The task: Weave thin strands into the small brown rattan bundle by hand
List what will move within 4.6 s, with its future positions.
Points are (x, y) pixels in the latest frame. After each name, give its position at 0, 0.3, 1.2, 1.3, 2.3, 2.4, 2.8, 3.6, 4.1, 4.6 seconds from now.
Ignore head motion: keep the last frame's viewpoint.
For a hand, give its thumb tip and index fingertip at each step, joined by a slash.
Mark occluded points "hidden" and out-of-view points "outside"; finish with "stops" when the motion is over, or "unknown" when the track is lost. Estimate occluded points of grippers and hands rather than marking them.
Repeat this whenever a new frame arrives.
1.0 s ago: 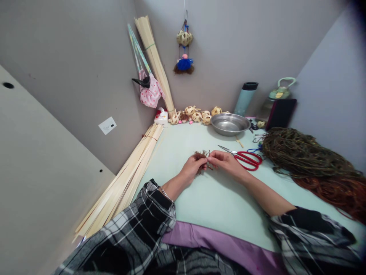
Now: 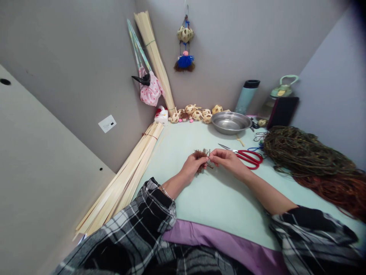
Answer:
left hand: (210, 158)/(208, 160) (208, 156)/(206, 156) (209, 157)/(207, 158) (209, 158)/(207, 159) (208, 154)/(207, 154) (207, 153)/(209, 152) (210, 155)/(209, 158) (210, 155)/(208, 158) (212, 157)/(211, 156) (210, 153)/(207, 157)

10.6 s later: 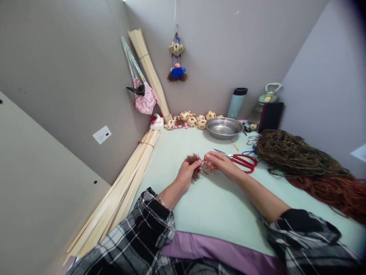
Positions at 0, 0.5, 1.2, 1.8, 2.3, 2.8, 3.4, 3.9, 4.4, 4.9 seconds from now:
right hand: (204, 156)/(206, 162) (203, 159)/(205, 163) (203, 164)/(205, 166) (203, 157)/(205, 162) (201, 159)/(206, 167) (202, 159)/(206, 167) (203, 161)/(204, 164) (201, 159)/(205, 165) (201, 162)/(202, 164) (202, 164)/(204, 165)

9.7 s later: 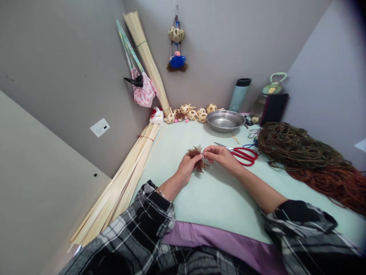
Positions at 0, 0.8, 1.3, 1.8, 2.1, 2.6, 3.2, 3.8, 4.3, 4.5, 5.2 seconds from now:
small brown fiber bundle with thin strands: (197, 159) (196, 158) (196, 157) (194, 155) (193, 155) (191, 153) (197, 153) (201, 152) (204, 156) (204, 154) (204, 148)
left hand: (205, 154)/(204, 157) (203, 150)/(202, 150) (203, 152)/(203, 152) (195, 149)/(200, 149) (194, 148)/(199, 149) (191, 147)/(196, 147) (196, 148)/(201, 150) (197, 153)/(196, 151) (207, 155)/(205, 152) (202, 152)/(201, 155) (199, 148)/(197, 153)
right hand: (203, 153)/(204, 155) (202, 155)/(204, 157) (204, 150)/(204, 153) (201, 158)/(202, 162) (206, 149)/(207, 152) (201, 157)/(203, 140) (203, 152)/(203, 152) (206, 148)/(208, 148) (201, 154)/(203, 154) (204, 150)/(205, 151) (203, 152)/(203, 147)

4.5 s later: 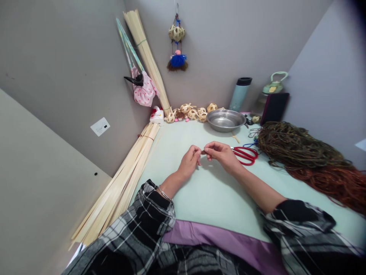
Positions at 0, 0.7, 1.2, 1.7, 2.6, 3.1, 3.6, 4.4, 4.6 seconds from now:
small brown fiber bundle with thin strands: (204, 153) (204, 147) (206, 158) (205, 157) (206, 161) stops
right hand: (204, 149)/(205, 150) (204, 151)/(203, 146) (208, 145)/(207, 143) (208, 144)/(208, 147) (204, 148)/(207, 153) (204, 148)/(208, 160) (202, 152)/(205, 156) stops

